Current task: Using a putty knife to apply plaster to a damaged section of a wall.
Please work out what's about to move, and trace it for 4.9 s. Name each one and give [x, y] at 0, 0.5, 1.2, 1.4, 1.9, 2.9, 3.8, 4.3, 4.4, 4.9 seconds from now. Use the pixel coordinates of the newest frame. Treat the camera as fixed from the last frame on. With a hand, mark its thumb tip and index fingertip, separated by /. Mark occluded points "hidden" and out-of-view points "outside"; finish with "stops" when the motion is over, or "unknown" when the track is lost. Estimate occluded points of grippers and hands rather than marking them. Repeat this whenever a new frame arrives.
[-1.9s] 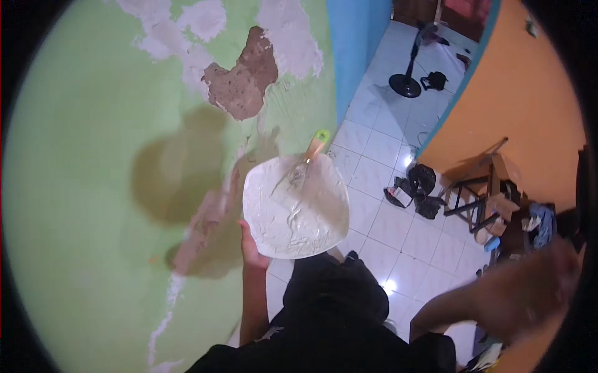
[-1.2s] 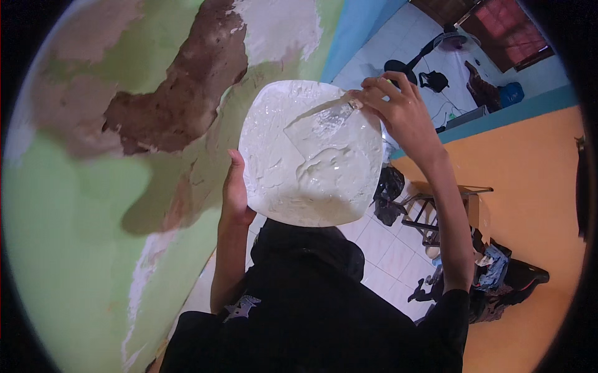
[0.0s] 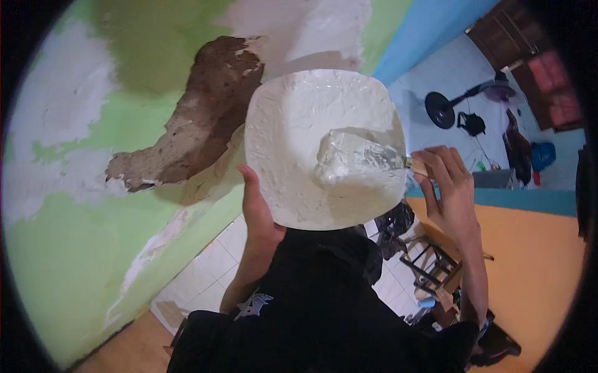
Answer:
white square plate of plaster: [325, 150] [320, 181] [282, 240] [258, 260] [207, 297] [189, 319] [231, 283] [267, 251] [274, 251] [300, 248]
putty knife with green-tipped handle: [388, 159] [397, 183] [351, 230] [316, 261] [235, 311] [207, 332] [238, 273] [287, 254] [295, 250] [326, 236]
left hand: [240, 167]/[267, 148] [244, 238]/[262, 201] [230, 310]/[230, 269] [213, 324]/[213, 284] [183, 343]/[180, 309] [172, 353]/[169, 327] unknown
right hand: [423, 176]/[423, 156] [425, 196]/[424, 178] [400, 227]/[376, 238] [375, 251]/[344, 272] [288, 310]/[249, 324] [235, 339]/[213, 337] [282, 264]/[247, 275] [325, 232]/[300, 245] [331, 228]/[307, 240] [362, 213]/[340, 223]

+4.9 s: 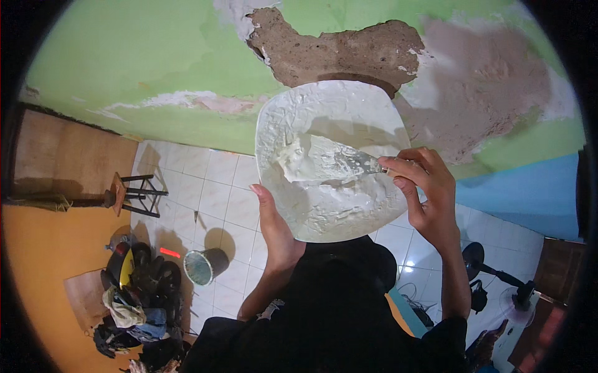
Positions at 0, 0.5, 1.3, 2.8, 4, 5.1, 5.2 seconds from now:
white square plate of plaster: [334, 160] [342, 150] [351, 134] [324, 146] [306, 132] [293, 158] [297, 163]
putty knife with green-tipped handle: [364, 165] [419, 136] [467, 80] [421, 109] [428, 103] [379, 139] [370, 144]
left hand: [252, 186]/[285, 161] [251, 186]/[280, 159] [274, 162]/[295, 140] [276, 173]/[282, 156] [251, 156]/[260, 144] [222, 182]/[245, 165] [225, 187]/[247, 170]
right hand: [401, 181]/[386, 163] [455, 158]/[445, 139] [486, 104]/[482, 99] [424, 126]/[423, 121] [435, 125]/[432, 121] [406, 143]/[399, 130] [396, 149]/[389, 135]

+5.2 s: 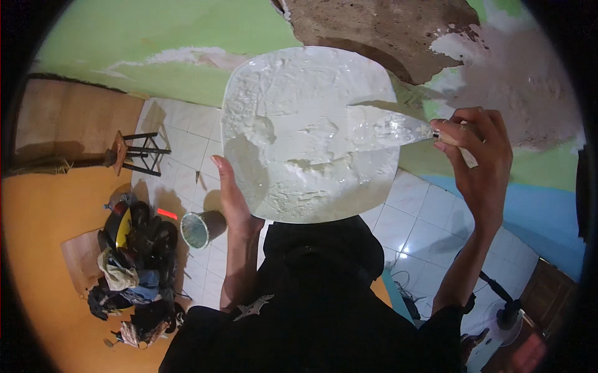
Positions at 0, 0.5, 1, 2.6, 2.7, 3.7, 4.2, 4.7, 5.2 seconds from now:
white square plate of plaster: [310, 135] [309, 147] [313, 154] [389, 120] [388, 120] [357, 106] [336, 97] [315, 89] [317, 87]
putty knife with green-tipped handle: [413, 130] [337, 154] [334, 168] hidden hidden hidden hidden hidden hidden
left hand: [212, 158]/[246, 137] [216, 171]/[258, 148] [232, 179]/[262, 149] [285, 115]/[321, 105] [286, 114]/[321, 104] [247, 114]/[289, 99] unknown
right hand: [444, 144]/[442, 124] [364, 171]/[361, 152] [357, 189]/[358, 170] unknown

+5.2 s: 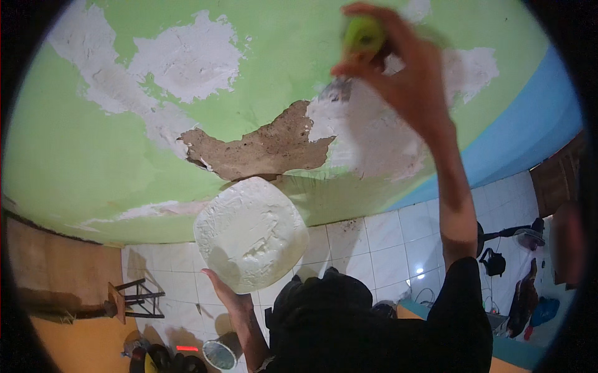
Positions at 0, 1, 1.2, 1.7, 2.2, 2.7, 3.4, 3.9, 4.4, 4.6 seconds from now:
white square plate of plaster: [250, 235] [244, 243] [242, 244] [239, 246] [242, 248] [280, 245] [284, 280] [251, 364] outside outside
putty knife with green-tipped handle: [342, 80] [312, 118] [329, 74] [328, 87] [381, 69] [316, 224] [319, 257] [284, 353] outside outside
right hand: [344, 70]/[353, 20] [307, 116]/[306, 70] [342, 61]/[349, 1] [331, 80]/[350, 11] [407, 68]/[436, 5] [325, 204]/[340, 193] [494, 368]/[509, 352] unknown

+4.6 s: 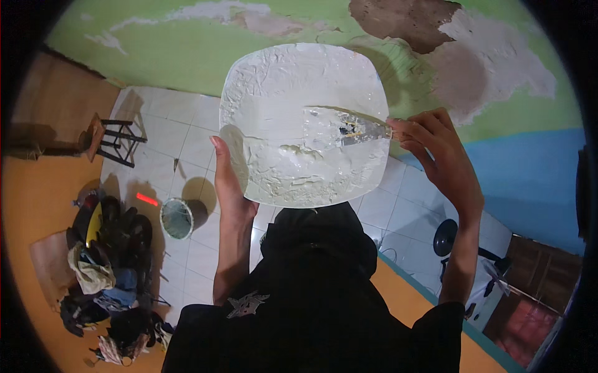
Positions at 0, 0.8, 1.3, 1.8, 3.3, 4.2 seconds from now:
white square plate of plaster: [305, 125] [296, 131] [317, 117] [372, 104] [384, 58] [398, 60]
putty knife with green-tipped handle: [372, 130] [330, 175] [328, 162] [415, 125] [447, 72] [443, 65]
left hand: [212, 140]/[247, 124] [206, 165]/[248, 136] [240, 154]/[266, 129] [297, 115]/[319, 107] [354, 52]/[352, 55] [375, 51]/[370, 55]
right hand: [411, 146]/[399, 121] [367, 200]/[355, 177] [345, 201]/[349, 172] [431, 165]/[435, 142] [458, 86]/[459, 73] [451, 82]/[455, 71]

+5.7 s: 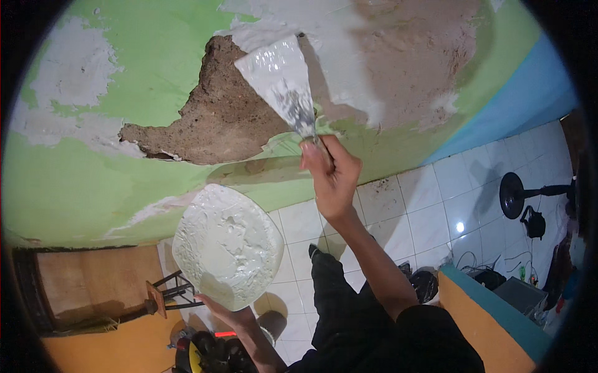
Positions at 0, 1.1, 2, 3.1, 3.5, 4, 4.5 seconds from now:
white square plate of plaster: [228, 247] [223, 257] [230, 265] [223, 263] stops
putty knife with green-tipped handle: [302, 119] [360, 94] [379, 101] [323, 83] [322, 112] [319, 122] [314, 119]
left hand: [194, 298]/[204, 274] [189, 309]/[199, 282] [198, 319]/[205, 292] [194, 313]/[200, 290] [194, 314]/[201, 288] [194, 313]/[200, 289] [198, 309]/[204, 288]
right hand: [310, 146]/[311, 153] [378, 130]/[392, 119] [389, 132]/[402, 125] [349, 113]/[347, 99] [339, 139]/[339, 123] [334, 153]/[337, 135] [313, 154]/[329, 128]

